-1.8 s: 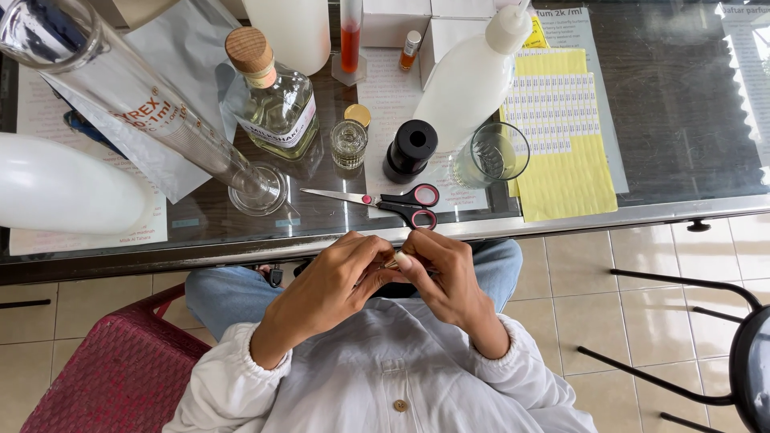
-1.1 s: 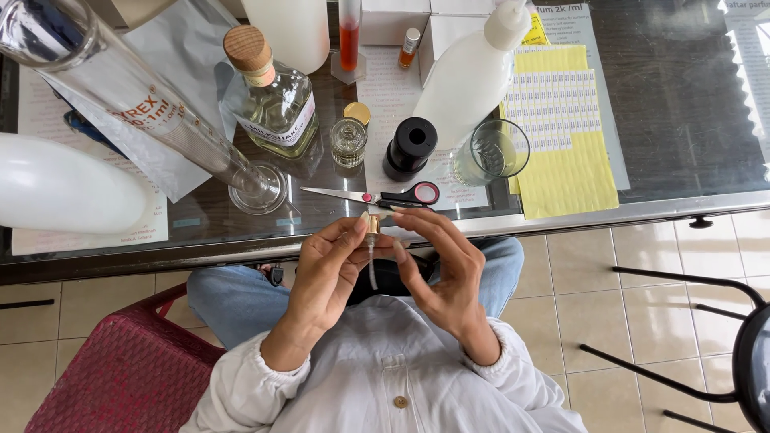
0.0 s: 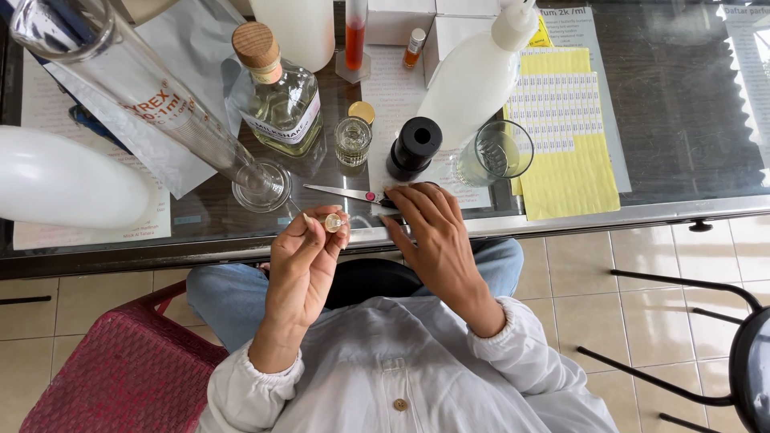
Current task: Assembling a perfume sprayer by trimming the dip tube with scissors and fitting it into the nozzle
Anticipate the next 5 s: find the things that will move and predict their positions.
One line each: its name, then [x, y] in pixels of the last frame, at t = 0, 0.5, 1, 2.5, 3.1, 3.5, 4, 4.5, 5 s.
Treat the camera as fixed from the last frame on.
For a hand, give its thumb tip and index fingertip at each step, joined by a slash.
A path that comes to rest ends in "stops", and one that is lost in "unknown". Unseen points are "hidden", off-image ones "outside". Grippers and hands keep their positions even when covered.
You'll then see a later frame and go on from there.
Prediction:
scissors with black and red handles: [374, 197] [391, 206] [393, 194] [384, 256] [388, 259] [376, 258] [391, 261] stops
gold spray pump with dip tube: [334, 223] [341, 224] [338, 215] [359, 218] [362, 218] [361, 210] [363, 217] [374, 231] [373, 230]
left hand: [316, 220]/[333, 208] [342, 236]/[337, 211] [350, 224]/[335, 200] [352, 215]/[358, 201] [349, 212]/[361, 200] [345, 212]/[357, 197] [361, 218]/[370, 198] [370, 237]/[384, 219] [364, 230]/[383, 219]
right hand: [385, 214]/[387, 193] [403, 226]/[399, 209] [416, 238]/[398, 187] [390, 278]/[379, 234] [391, 274]/[378, 232] [381, 271]/[373, 230] [389, 268]/[385, 221] [400, 272]/[378, 233] [396, 277]/[383, 236]

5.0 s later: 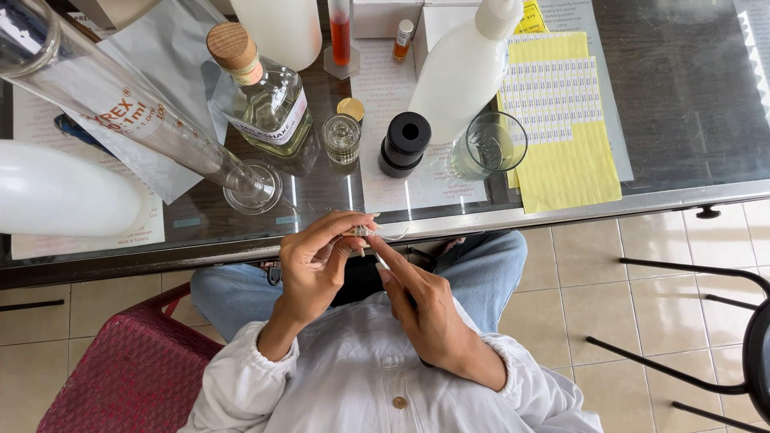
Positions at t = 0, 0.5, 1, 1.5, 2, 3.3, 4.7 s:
scissors with black and red handles: [384, 265] [382, 265] [392, 265] [385, 268] [393, 270] [388, 268] [361, 205]
gold spray pump with dip tube: [360, 231] [360, 229] [367, 236] [363, 239] [366, 247] [368, 248] [298, 228]
left hand: [351, 232]/[370, 220] [350, 230]/[364, 211] [358, 236]/[376, 221] [353, 243]/[365, 221] [364, 246]/[361, 238] [367, 247]/[363, 240] [323, 232]/[300, 218]
right hand: [386, 278]/[371, 237] [381, 272]/[369, 236] [394, 278]/[378, 239] [387, 284]/[376, 242] [398, 282]/[376, 237] [395, 286]/[378, 240] [331, 210]/[318, 199]

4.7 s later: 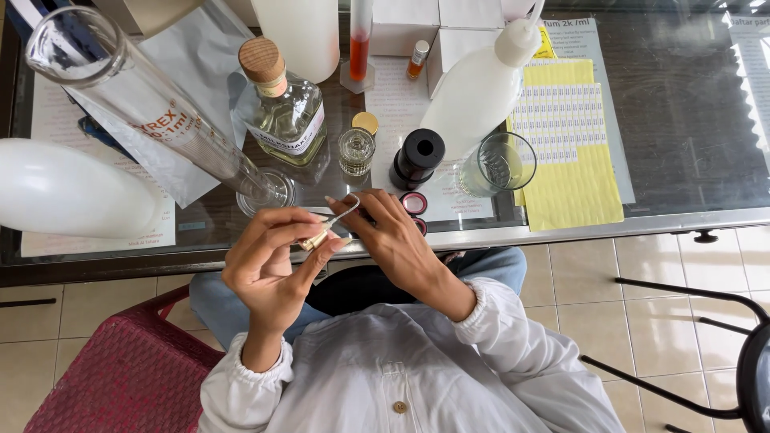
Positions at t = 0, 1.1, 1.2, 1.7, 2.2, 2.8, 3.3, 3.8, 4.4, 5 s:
scissors with black and red handles: [379, 216] [373, 219] [373, 219] [373, 219] [373, 219] [373, 219] [373, 219] [375, 234] [410, 282] [398, 278]
gold spray pump with dip tube: [316, 237] [360, 176] [359, 176] [380, 220] [389, 230] [380, 233] [346, 219] [338, 223] [332, 211] [354, 222]
small gold nozzle cap: [306, 244] [349, 177] [348, 177] [384, 209] [388, 215] [361, 210] [342, 207] [333, 211] [327, 196] [349, 208]
left hand: [340, 241]/[319, 226] [348, 168]/[365, 165] [363, 183]/[365, 164] [381, 223]/[390, 200] [376, 219]/[391, 220] [369, 222]/[386, 220] [331, 212]/[356, 199] [318, 212]/[351, 202] [310, 196]/[342, 191] [332, 198]/[363, 219]
right hand: [346, 220]/[334, 209] [450, 196]/[450, 188] [449, 191]/[451, 179] [404, 219]/[405, 195] [397, 232]/[394, 219] [389, 231]/[383, 228] [395, 234]/[390, 216] [383, 237]/[375, 226] [409, 297]/[400, 253] [395, 290]/[386, 250]

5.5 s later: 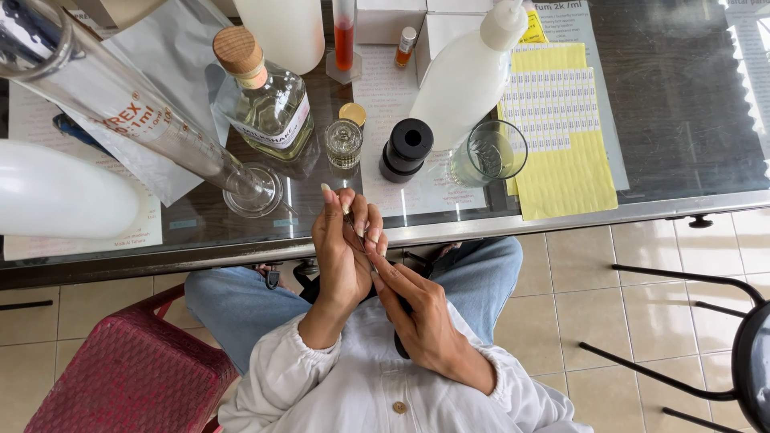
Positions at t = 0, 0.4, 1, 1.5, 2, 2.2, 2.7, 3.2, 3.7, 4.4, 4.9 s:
scissors with black and red handles: [373, 272] [373, 266] [375, 264] [369, 261] [396, 268] [382, 262] [375, 270] [374, 269] [383, 267] [389, 270] [441, 259]
gold spray pump with dip tube: [348, 216] [354, 223] [354, 222] [355, 222] [355, 207] [347, 216] [352, 231] [356, 234] [359, 237] [348, 220] [341, 209]
small gold nozzle cap: hidden hidden hidden hidden [351, 194] hidden hidden hidden hidden hidden [333, 197]
left hand: [328, 192]/[349, 214] [331, 193]/[357, 213] [332, 190]/[357, 213] [333, 189]/[358, 212] [341, 187]/[363, 190] [332, 181]/[350, 217] [350, 187]/[349, 224] [358, 194]/[350, 230] [344, 187]/[359, 228] [341, 189]/[360, 231] [314, 181]/[342, 203]
right hand: [381, 286]/[370, 245] [382, 283]/[370, 245] [379, 278]/[363, 255] [379, 280]/[371, 243] [387, 274]/[382, 229] [383, 275]/[373, 235] [381, 278]/[361, 247] [377, 278]/[361, 256] [385, 272]/[376, 280] [390, 278]/[378, 264] [444, 266]/[428, 227]

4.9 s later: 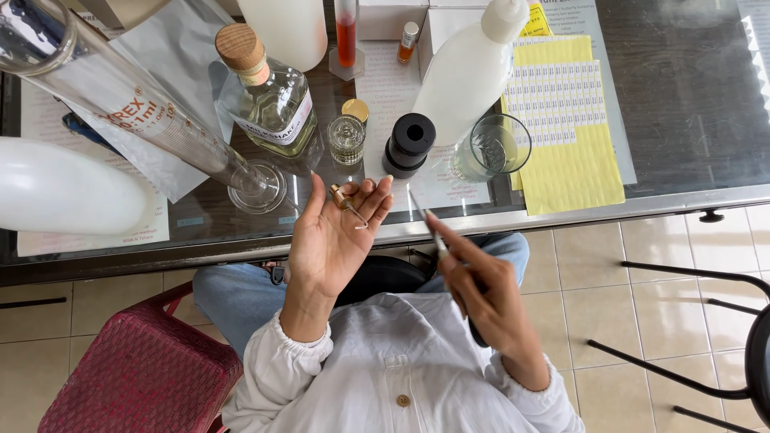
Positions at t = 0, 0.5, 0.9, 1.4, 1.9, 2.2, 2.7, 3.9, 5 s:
scissors with black and red handles: [442, 250] [386, 213] [361, 201] [360, 192] stops
gold spray pump with dip tube: [343, 202] [335, 225] [355, 237] [372, 249] [374, 242] [375, 243] hidden hidden [380, 289]
small gold nozzle cap: [334, 190] [324, 210] [346, 223] [375, 247] hidden hidden hidden hidden hidden
left hand: [316, 175]/[344, 196] [311, 202]/[339, 213] [338, 228]/[372, 234] [396, 271]/[394, 243] [385, 252]/[376, 245] [381, 249]/[373, 253] [398, 265]/[384, 261] [392, 269]/[379, 268] [393, 290]/[369, 291]
right hand: [446, 259]/[430, 220] [400, 233]/[389, 219] [368, 217]/[351, 190] [378, 203]/[363, 189] [377, 237]/[393, 252] [381, 235]/[399, 253] [386, 243]/[406, 266] [383, 241]/[415, 275] [381, 280]/[403, 289]

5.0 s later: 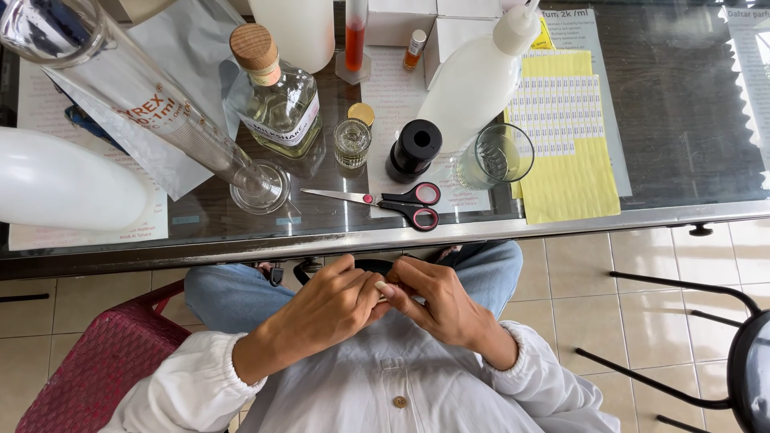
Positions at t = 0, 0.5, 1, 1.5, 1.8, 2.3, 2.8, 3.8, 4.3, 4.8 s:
scissors with black and red handles: [375, 201] [375, 201] [375, 201] [375, 201] [375, 201] [375, 201] [376, 204] [393, 265] [379, 274] [375, 280]
gold spray pump with dip tube: [383, 296] [383, 283] [367, 268] [352, 254] [349, 247] [352, 245] [336, 232] [338, 226] [347, 235] [344, 238]
left hand: [395, 296]/[371, 297] [392, 283]/[376, 287] [384, 280]/[378, 266] [373, 265]/[373, 246] [368, 258]/[373, 238] [355, 254]/[367, 226] [350, 249]/[338, 226] [333, 208]/[334, 182] [344, 221]/[357, 184] [345, 210]/[362, 190]
right hand: [386, 287]/[406, 296] [390, 262]/[408, 289] [411, 230]/[411, 250] [365, 187]/[357, 176] [364, 189]/[357, 179] [369, 210]/[366, 195] [392, 238]/[388, 211] [396, 273]/[375, 238] [381, 282]/[362, 240] [377, 288]/[357, 244]

